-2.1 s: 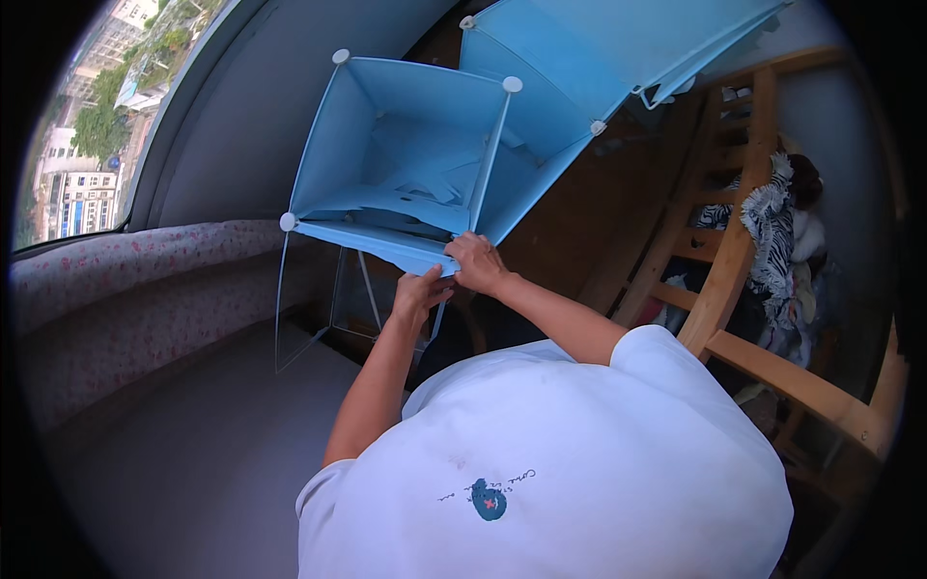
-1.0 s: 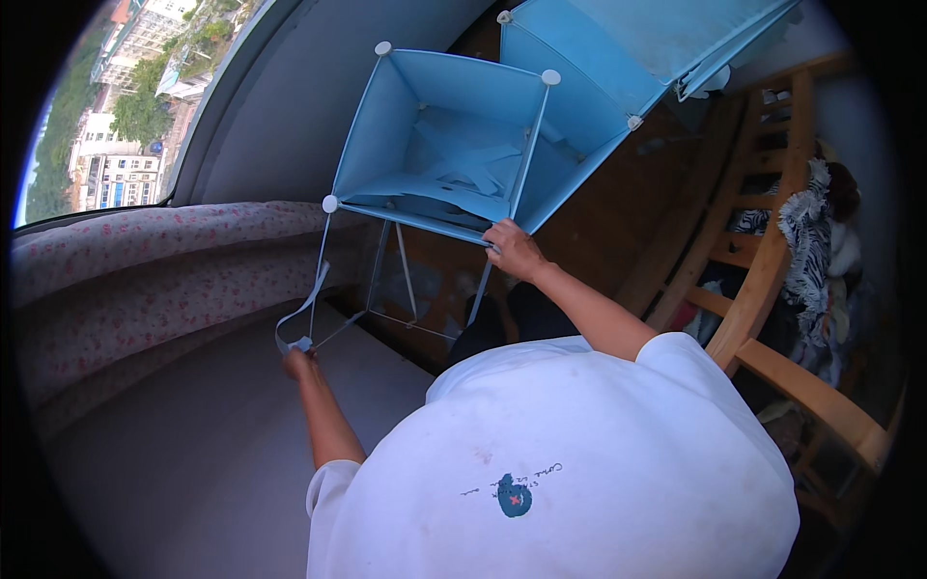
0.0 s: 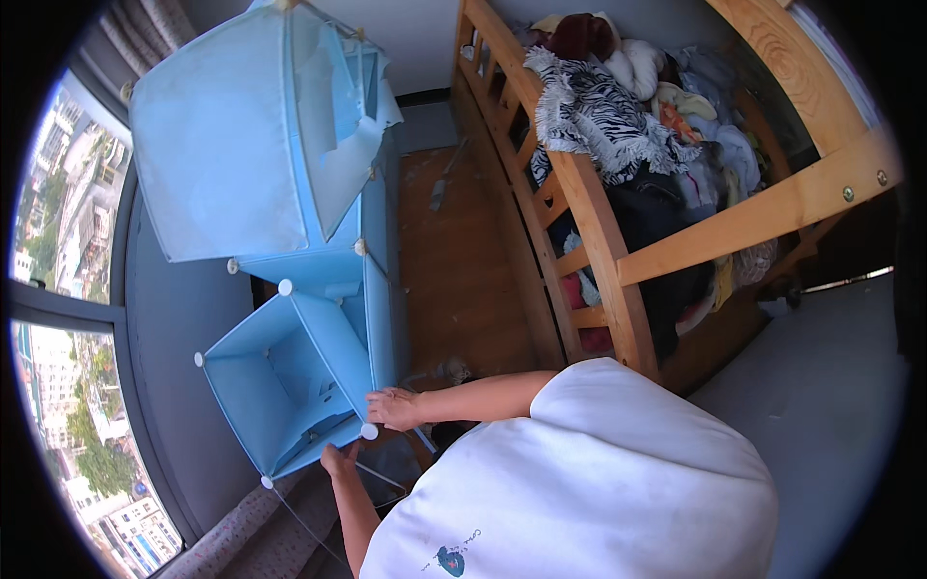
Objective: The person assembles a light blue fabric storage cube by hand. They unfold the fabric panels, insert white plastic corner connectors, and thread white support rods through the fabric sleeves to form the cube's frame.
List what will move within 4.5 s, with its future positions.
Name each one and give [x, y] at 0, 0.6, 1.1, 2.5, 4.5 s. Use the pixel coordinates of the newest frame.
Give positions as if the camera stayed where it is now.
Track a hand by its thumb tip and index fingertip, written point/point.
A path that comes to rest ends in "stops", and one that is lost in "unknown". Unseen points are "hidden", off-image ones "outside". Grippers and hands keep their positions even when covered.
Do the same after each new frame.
left hand: [332, 440]/[333, 430] [324, 441]/[328, 430] [342, 386]/[346, 381] [346, 373]/[350, 368] [334, 439]/[336, 438]
right hand: [387, 426]/[374, 420] [497, 348]/[491, 342] [522, 361]/[521, 356] [522, 377]/[520, 370] [524, 368]/[525, 364]

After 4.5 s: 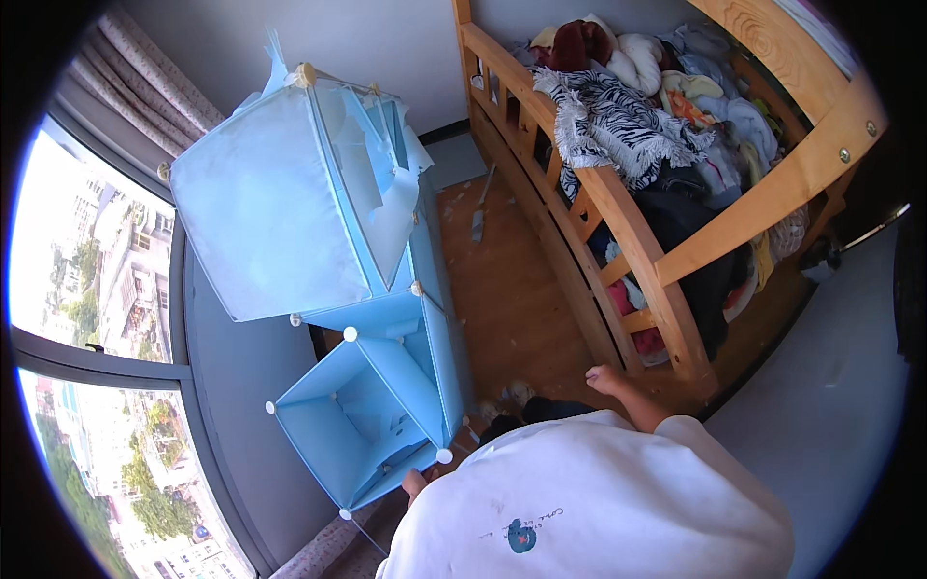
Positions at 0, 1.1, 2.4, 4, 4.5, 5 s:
cracked blue wire-framed door panel: [394, 455] [394, 455] [394, 455] [394, 455] [387, 447] [385, 421]
left hand: [408, 469]/[410, 467] [416, 468]/[414, 462] [415, 468]/[414, 463] [425, 465]/[425, 468] [408, 437]/[409, 442] [414, 413]/[414, 413]
right hand: [585, 381]/[585, 377] [596, 379]/[596, 375] [590, 383]/[588, 376] [441, 422]/[431, 422] stops

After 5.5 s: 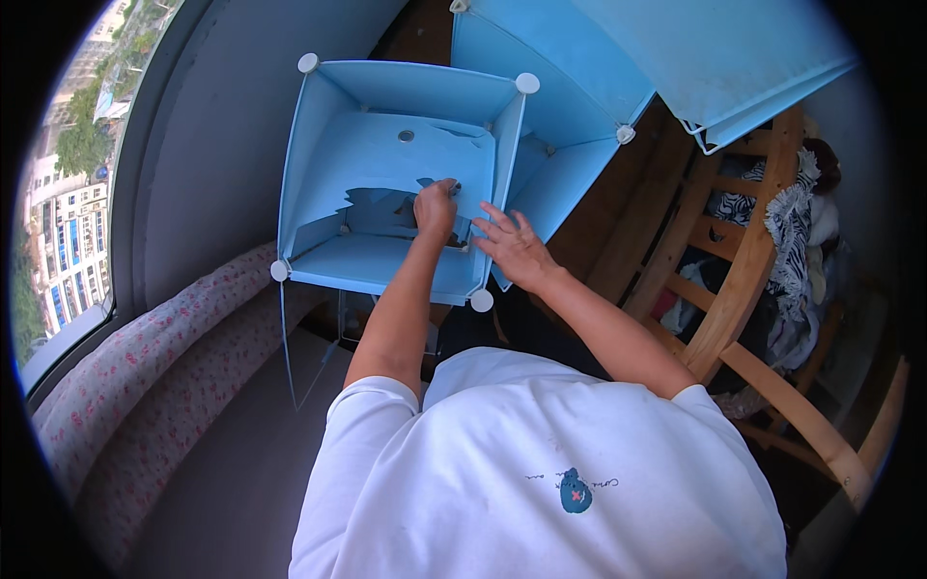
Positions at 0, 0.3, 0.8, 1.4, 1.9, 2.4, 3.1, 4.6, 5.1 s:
cracked blue wire-framed door panel: [397, 165] [406, 221] [396, 223] [400, 183] [407, 163] [409, 157] [406, 147] [379, 211] [374, 223]
left hand: [439, 190]/[445, 180] [379, 191]/[370, 171] [323, 234]/[323, 235] [305, 205]/[303, 206] [320, 203]/[311, 195] [300, 188]/[308, 188] [289, 193]/[299, 203] [353, 205]/[369, 190] [264, 277]/[277, 269]
right hand: [495, 251]/[483, 243] [496, 250]/[484, 241] [493, 252]/[483, 244] [490, 249]/[485, 243] [505, 247]/[494, 236] [516, 247]/[499, 232] [516, 255]/[486, 239] [488, 143]/[482, 161] [505, 96]/[501, 112]

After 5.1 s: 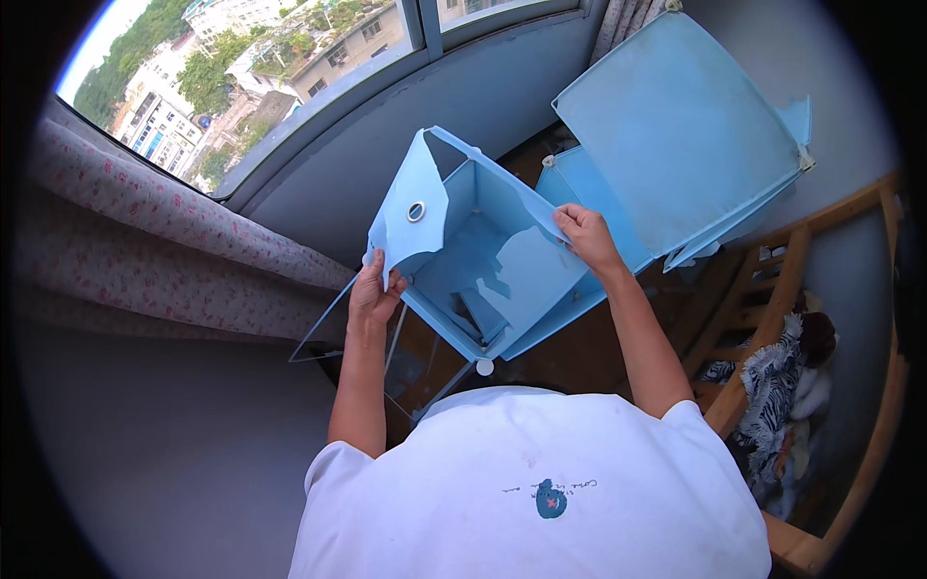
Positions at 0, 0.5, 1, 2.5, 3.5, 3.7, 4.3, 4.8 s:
cracked blue wire-framed door panel: [466, 246] [471, 241] [465, 248] [443, 252] [450, 254] [452, 253] [446, 261] [444, 261]
left hand: [376, 249]/[385, 251] [272, 276]/[278, 277] [308, 216]/[289, 215] [370, 145]/[368, 145] [364, 160]/[354, 147] [374, 168]/[358, 155] [366, 184]/[357, 192] [363, 183]/[358, 195]
right hand: [555, 212]/[550, 222] [554, 208]/[550, 217] [550, 215]/[545, 223] [513, 262]/[505, 261] [508, 270]/[500, 269] stops

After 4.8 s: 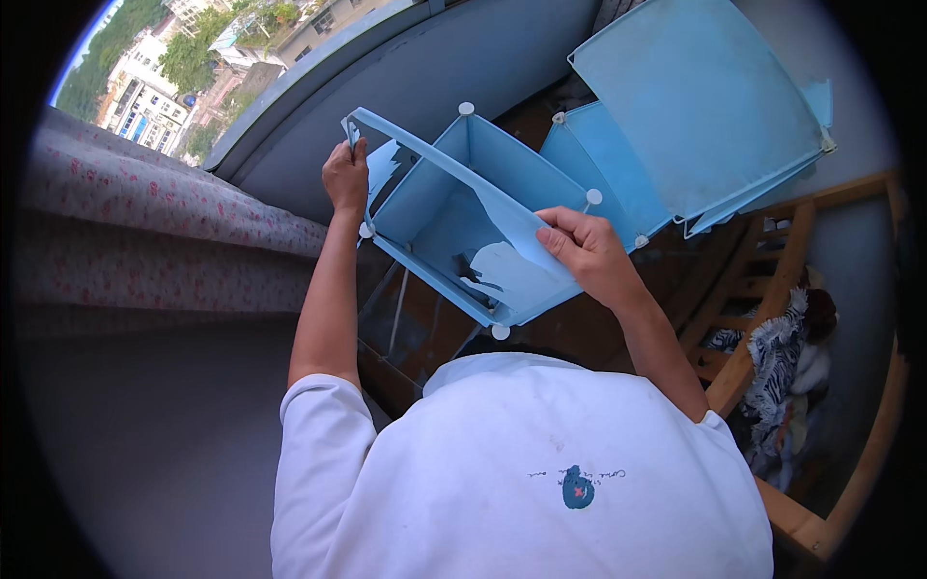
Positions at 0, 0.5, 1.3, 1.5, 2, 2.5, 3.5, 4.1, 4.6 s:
cracked blue wire-framed door panel: [458, 221] [464, 220] [466, 217] [455, 224] [450, 222] [454, 227] [446, 227] [437, 228] [434, 232]
left hand: [364, 141]/[358, 154] [354, 145]/[374, 153] [348, 136]/[353, 129] [338, 132]/[342, 129] [339, 171]/[327, 152] [356, 173]/[356, 165] [354, 177]/[355, 189] [355, 181]/[352, 184] [357, 184]/[355, 182]

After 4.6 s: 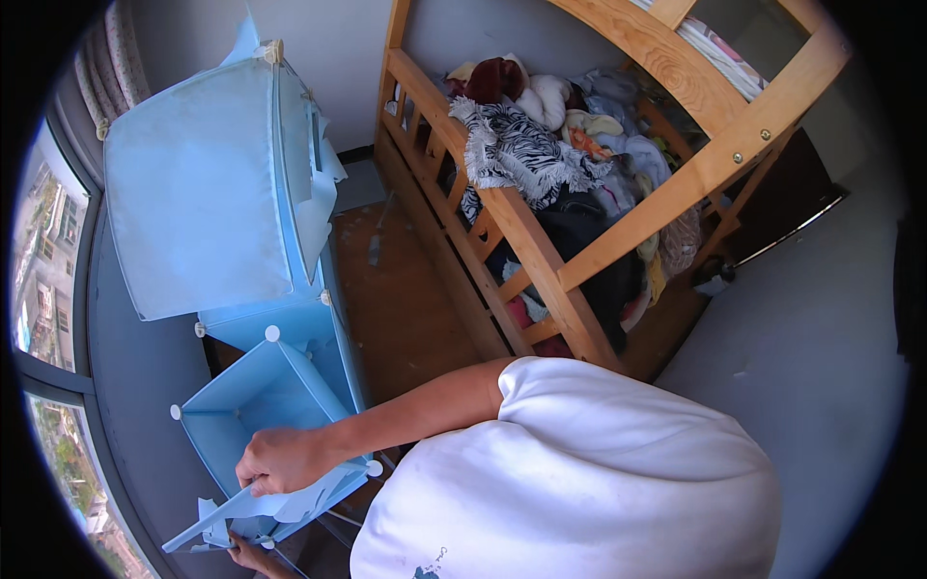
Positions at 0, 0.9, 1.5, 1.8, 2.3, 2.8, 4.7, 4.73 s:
cracked blue wire-framed door panel: [268, 507] [269, 512] [261, 489] [258, 488] [260, 486] [266, 488] stops
left hand: [226, 530]/[226, 529] [222, 541]/[224, 536] [226, 530]/[228, 529] [223, 524]/[221, 527] [246, 530]/[246, 528] [245, 528]/[247, 534] [265, 529]/[265, 526] [266, 529]/[264, 525]
right hand: [259, 494]/[253, 492] [255, 489]/[251, 486] [259, 473]/[258, 471] [257, 474]/[257, 472] [256, 471]/[257, 469] [259, 477]/[260, 474] [266, 477]/[266, 473] [267, 476]/[266, 473]

